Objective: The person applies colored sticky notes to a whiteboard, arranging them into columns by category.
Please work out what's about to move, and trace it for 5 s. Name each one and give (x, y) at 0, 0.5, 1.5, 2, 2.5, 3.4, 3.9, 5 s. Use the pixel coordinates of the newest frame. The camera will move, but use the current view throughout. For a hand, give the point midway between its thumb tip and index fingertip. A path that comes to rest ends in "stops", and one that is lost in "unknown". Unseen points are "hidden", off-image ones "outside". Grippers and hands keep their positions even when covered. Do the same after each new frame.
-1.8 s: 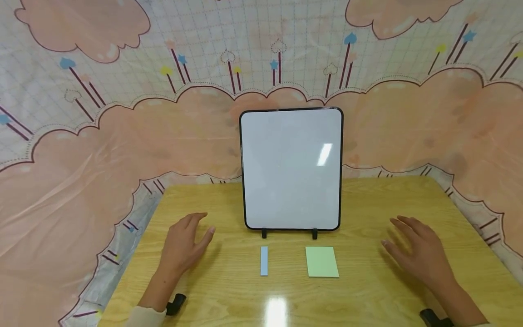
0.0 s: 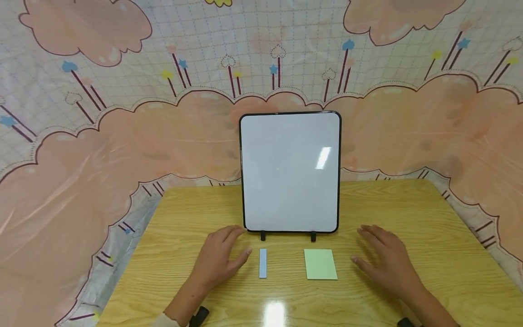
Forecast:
left hand: (243, 240) (257, 246) (287, 257) (296, 262) (303, 267) (307, 268) (306, 266) (312, 288)
right hand: (350, 244) (343, 247) (329, 254) (321, 259) (316, 264) (316, 268) (315, 266) (315, 262)

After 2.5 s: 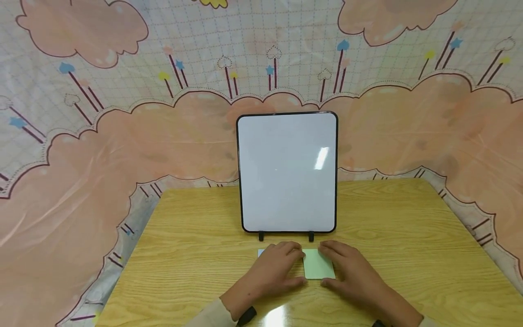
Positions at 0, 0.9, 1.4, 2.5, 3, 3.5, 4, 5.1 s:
green square sticky note: (318, 263) (318, 264) (318, 262) (315, 258) (315, 257) (314, 255) (313, 252) (315, 248)
left hand: (301, 267) (305, 267) (304, 265) (310, 287) (315, 293) (315, 289) stops
right hand: (313, 263) (314, 267) (312, 266) (313, 261) (312, 260) (312, 259) (311, 255) (311, 247)

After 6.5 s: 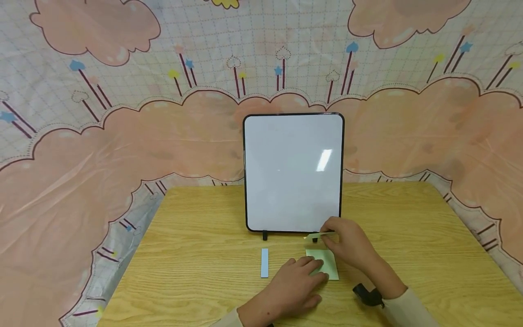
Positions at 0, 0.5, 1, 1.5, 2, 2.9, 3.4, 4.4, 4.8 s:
green square sticky note: (319, 235) (317, 223) (317, 214) (317, 205) (318, 196) (316, 178) (314, 169) (312, 157) (312, 152)
right hand: (316, 238) (316, 227) (316, 217) (316, 210) (316, 201) (312, 182) (311, 173) (309, 161) (309, 156)

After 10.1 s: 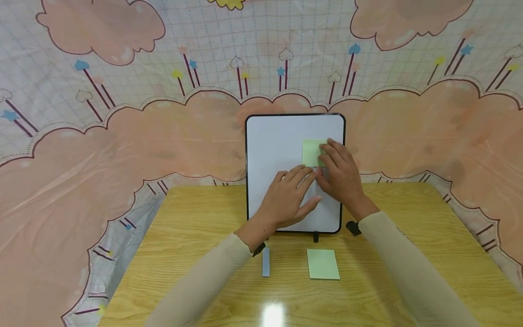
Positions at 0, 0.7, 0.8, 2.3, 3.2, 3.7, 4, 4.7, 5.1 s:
left hand: (313, 185) (316, 158) (317, 157) unknown
right hand: (314, 162) (312, 161) (312, 162) (316, 162) (317, 165) (316, 168) (317, 170) (318, 182) (319, 193)

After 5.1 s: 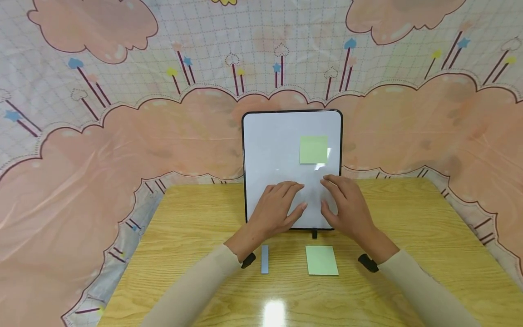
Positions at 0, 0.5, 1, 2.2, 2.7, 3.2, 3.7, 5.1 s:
left hand: (299, 196) (299, 212) (303, 227) (309, 256) (309, 260) (310, 259) (309, 256) (312, 283)
right hand: (317, 191) (319, 206) (318, 221) (313, 252) (313, 261) (315, 261) (314, 262) (315, 257)

